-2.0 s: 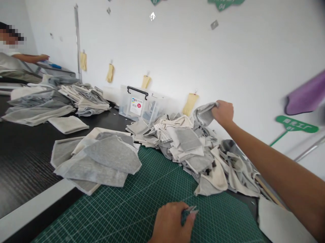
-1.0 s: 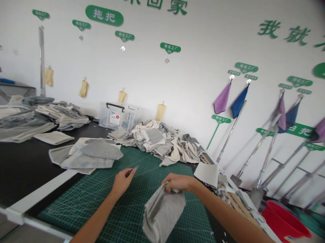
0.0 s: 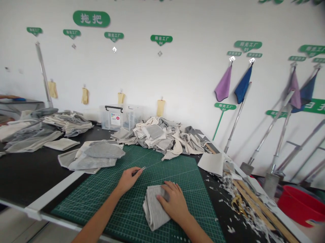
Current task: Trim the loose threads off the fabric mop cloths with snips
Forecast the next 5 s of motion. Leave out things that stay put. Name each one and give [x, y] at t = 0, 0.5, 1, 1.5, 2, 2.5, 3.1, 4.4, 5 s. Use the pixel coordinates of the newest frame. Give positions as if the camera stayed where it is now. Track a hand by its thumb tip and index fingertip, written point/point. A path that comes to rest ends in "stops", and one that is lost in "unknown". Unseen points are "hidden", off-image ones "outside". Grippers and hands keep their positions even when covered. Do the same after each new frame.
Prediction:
blue thread snips: [138, 171] [142, 176] [154, 191] [152, 193] [152, 196] [153, 195] [152, 198] stops
left hand: [142, 170]/[143, 171] [146, 176]/[147, 175] [159, 194]/[160, 190] [157, 196]/[159, 193] [157, 198]/[159, 196] [157, 200]/[159, 195] [157, 202]/[159, 198] stops
right hand: [160, 197]/[160, 188] [170, 190]/[166, 185] [168, 206]/[166, 190] [166, 205]/[165, 190] [166, 204]/[164, 189] [165, 204]/[164, 189] [166, 203]/[164, 190] [169, 198]/[164, 189] [169, 198]/[164, 189]

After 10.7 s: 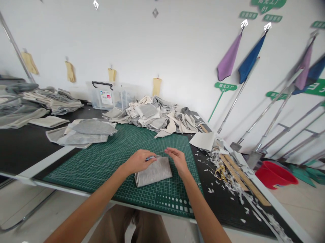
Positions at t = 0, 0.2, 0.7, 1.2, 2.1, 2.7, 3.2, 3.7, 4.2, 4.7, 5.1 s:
blue thread snips: [152, 158] [144, 163] [159, 162] [144, 165] [154, 162] [149, 166] [155, 162] [150, 164] [148, 166] [152, 164] [150, 160]
left hand: [156, 161]/[157, 157] [149, 165]/[150, 163] [162, 166]/[163, 161] [149, 166]/[150, 164] [158, 165]/[158, 162] [152, 169]/[154, 165] [160, 165]/[160, 163] [154, 166]/[154, 162] [152, 169]/[153, 164] [157, 167]/[157, 165] [155, 162]/[155, 160]

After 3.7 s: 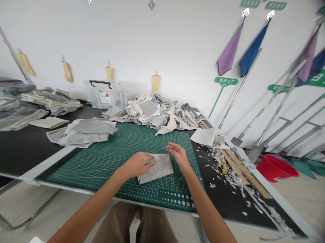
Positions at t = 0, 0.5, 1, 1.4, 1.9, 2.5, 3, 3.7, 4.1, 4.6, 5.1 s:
blue thread snips: [151, 162] [150, 164] [154, 162] [152, 158] [150, 162] [156, 161] [151, 159] [132, 137] [134, 146] stops
folded light grey mop cloth: [157, 169] [157, 169] [157, 169] [157, 169] [157, 169] [157, 169] [157, 169] [157, 169] [148, 168] [152, 161] [130, 112]
left hand: [155, 163]/[156, 160] [153, 167]/[154, 161] [158, 164]/[159, 162] [156, 159]/[156, 158] [154, 165]/[155, 161] [161, 163]/[161, 161] [156, 162]/[156, 158] [135, 140]/[136, 136] [137, 146]/[137, 145] stops
right hand: [169, 149]/[169, 144] [169, 149]/[168, 144] [169, 149]/[169, 144] [170, 149]/[169, 144] [169, 150]/[169, 144] [170, 149]/[169, 143] [170, 149]/[169, 143] [162, 156]/[161, 149] [152, 183]/[149, 163] [159, 162]/[155, 157] [129, 111]/[133, 115]

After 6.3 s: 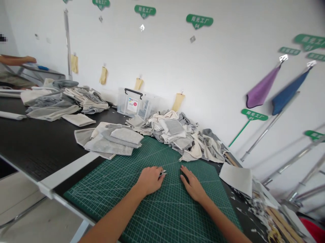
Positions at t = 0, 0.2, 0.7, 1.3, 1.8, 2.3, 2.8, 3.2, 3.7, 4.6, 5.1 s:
blue thread snips: [162, 173] [164, 173] [163, 171] [164, 172] [163, 172] [163, 173] [158, 172] [154, 167] [209, 196] [181, 168] [205, 174]
large grey mop cloth: hidden hidden hidden hidden [177, 125] [195, 140] [252, 186] [243, 180] [251, 182] [160, 206] [191, 222]
small light grey mop cloth: [174, 127] [174, 127] [174, 127] [172, 125] [186, 112] [205, 110] [257, 105] [260, 111] [248, 126] [280, 191] outside
left hand: [165, 174]/[163, 173] [165, 174]/[163, 172] [165, 173]/[164, 173] [164, 173]/[163, 173] [164, 173]/[163, 173] [165, 175]/[164, 173] [161, 173]/[160, 171] [160, 169]/[159, 164] [225, 209]/[206, 172] [184, 171]/[179, 176] [212, 175]/[204, 182]
right hand: [182, 176]/[180, 168] [184, 176]/[181, 169] [177, 137]/[178, 131] [173, 129]/[172, 126] [191, 113]/[192, 113] unknown

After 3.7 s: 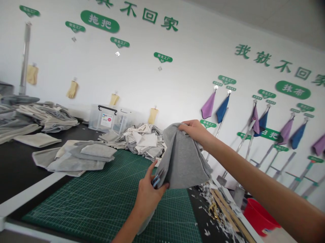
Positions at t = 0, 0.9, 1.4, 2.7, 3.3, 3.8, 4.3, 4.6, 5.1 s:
blue thread snips: [157, 180] [138, 165] [150, 164] [150, 173] [144, 167] [147, 173] [132, 194] [122, 185] [129, 179]
large grey mop cloth: [179, 165] [124, 197] [148, 202] [168, 194] [153, 193] [153, 197] [149, 200] [150, 199] [152, 207]
small light grey mop cloth: [170, 134] [193, 168] [177, 218] hidden hidden hidden hidden [168, 200] [182, 175]
left hand: [165, 185]/[157, 166] [139, 166]/[137, 170] [153, 164]/[150, 169] [156, 176]/[153, 179] [145, 168]/[146, 163] [152, 174]/[153, 176] [123, 189]/[139, 186] [123, 186]/[133, 179] [136, 177]/[137, 174]
right hand: [179, 128]/[179, 133] [189, 153]/[186, 152] [157, 202]/[161, 199] [189, 142]/[184, 140] [163, 154]/[160, 153] [164, 171]/[161, 168] [155, 211]/[155, 205] [145, 225]/[149, 213] [176, 164]/[173, 162]

